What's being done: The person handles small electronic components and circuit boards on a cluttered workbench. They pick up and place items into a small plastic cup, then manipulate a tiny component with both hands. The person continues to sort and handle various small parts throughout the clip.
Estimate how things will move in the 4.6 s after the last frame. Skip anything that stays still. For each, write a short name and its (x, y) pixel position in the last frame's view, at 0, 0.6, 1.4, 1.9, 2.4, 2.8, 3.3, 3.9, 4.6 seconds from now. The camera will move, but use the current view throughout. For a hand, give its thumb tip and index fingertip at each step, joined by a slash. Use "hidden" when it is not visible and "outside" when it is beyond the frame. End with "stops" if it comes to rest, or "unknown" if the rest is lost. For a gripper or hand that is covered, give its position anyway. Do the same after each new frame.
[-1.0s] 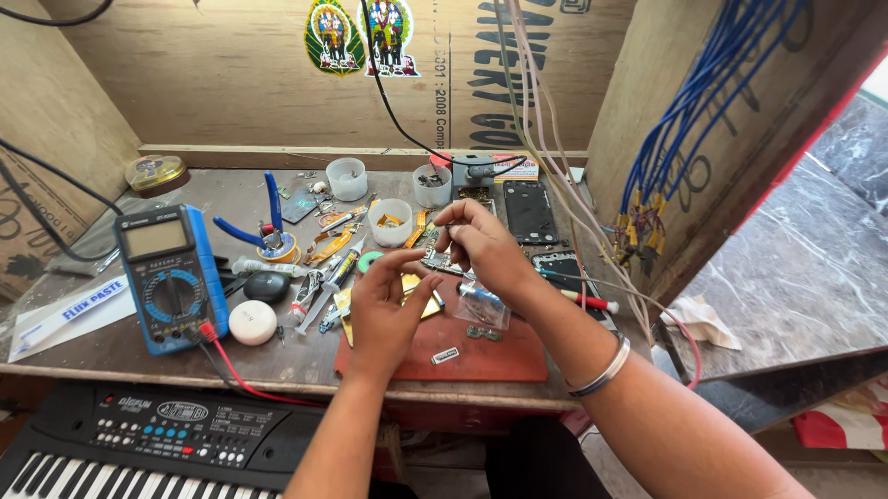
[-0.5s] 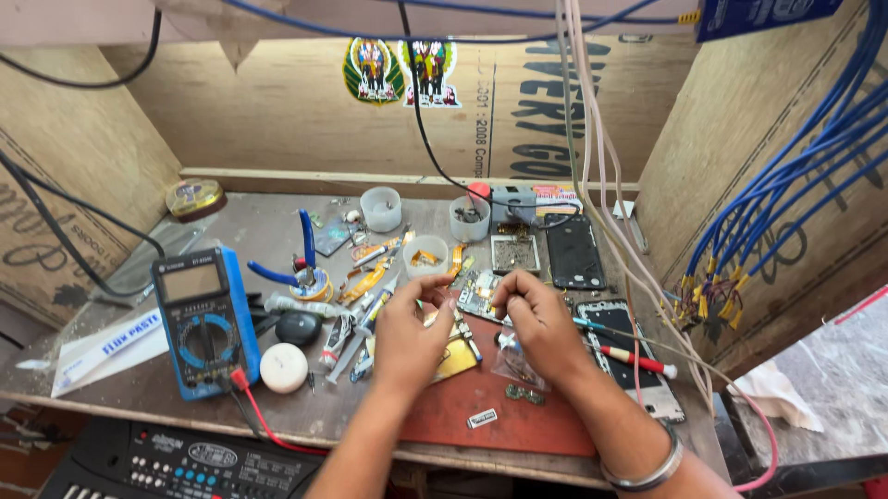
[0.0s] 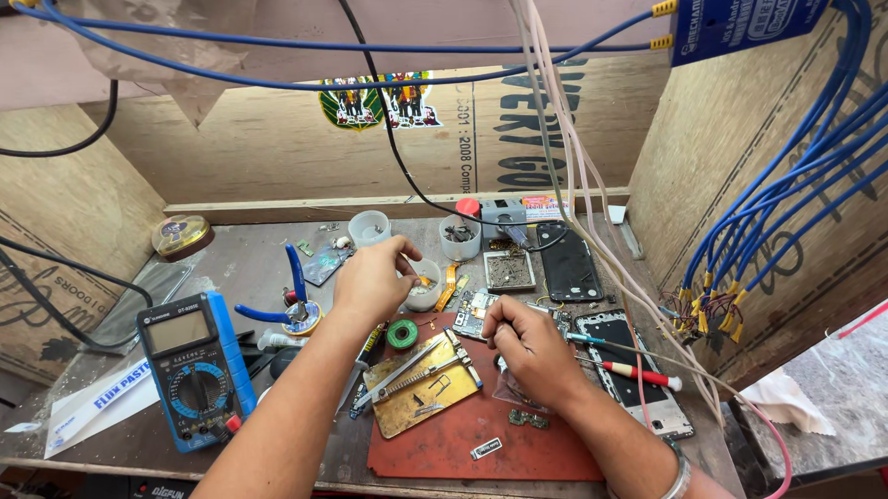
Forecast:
tiny metallic electronic component: hidden (403, 257) (414, 271) (479, 302) (482, 312) (469, 323) (464, 347) hidden hidden
left hand: (419, 279)/(419, 256) (412, 251)/(412, 238) (418, 266)/(423, 247) (465, 311)/(468, 290) (481, 341)/(474, 321) (471, 340)/(469, 327) (455, 350)/(456, 335) (416, 393)/(416, 370) (421, 401)/(421, 376)
right hand: (499, 328)/(491, 335) (499, 327)/(492, 335) (500, 329)/(492, 334) (498, 314)/(490, 305) (483, 321)/(480, 308) (482, 323)/(473, 321) (474, 359)/(472, 347) (466, 399)/(468, 382) (470, 404)/(465, 390)

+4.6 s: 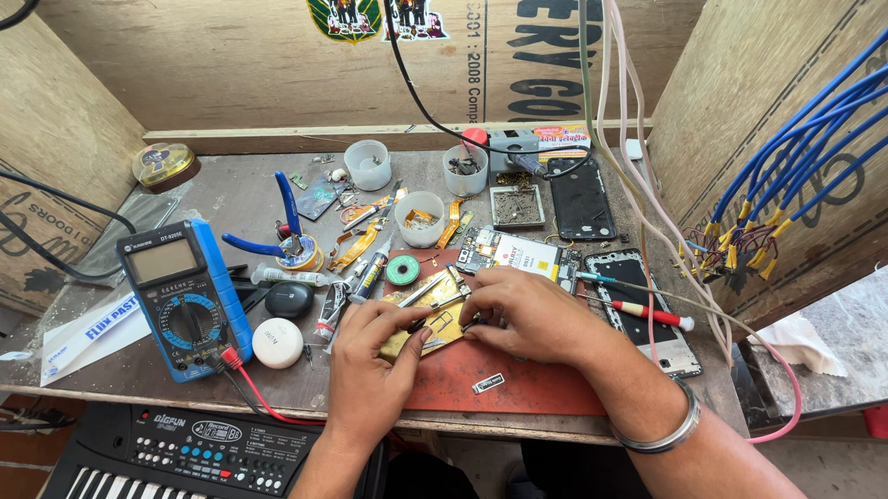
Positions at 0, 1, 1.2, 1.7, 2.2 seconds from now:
left hand: (424, 334)/(425, 309) (420, 326)/(417, 307) (422, 317)/(420, 297) (442, 290)/(444, 274) (444, 284)/(451, 267)
right hand: (474, 338)/(469, 325) (478, 318)/(476, 305) (478, 316)/(474, 302) (484, 299)/(479, 288) (484, 287)/(479, 275)

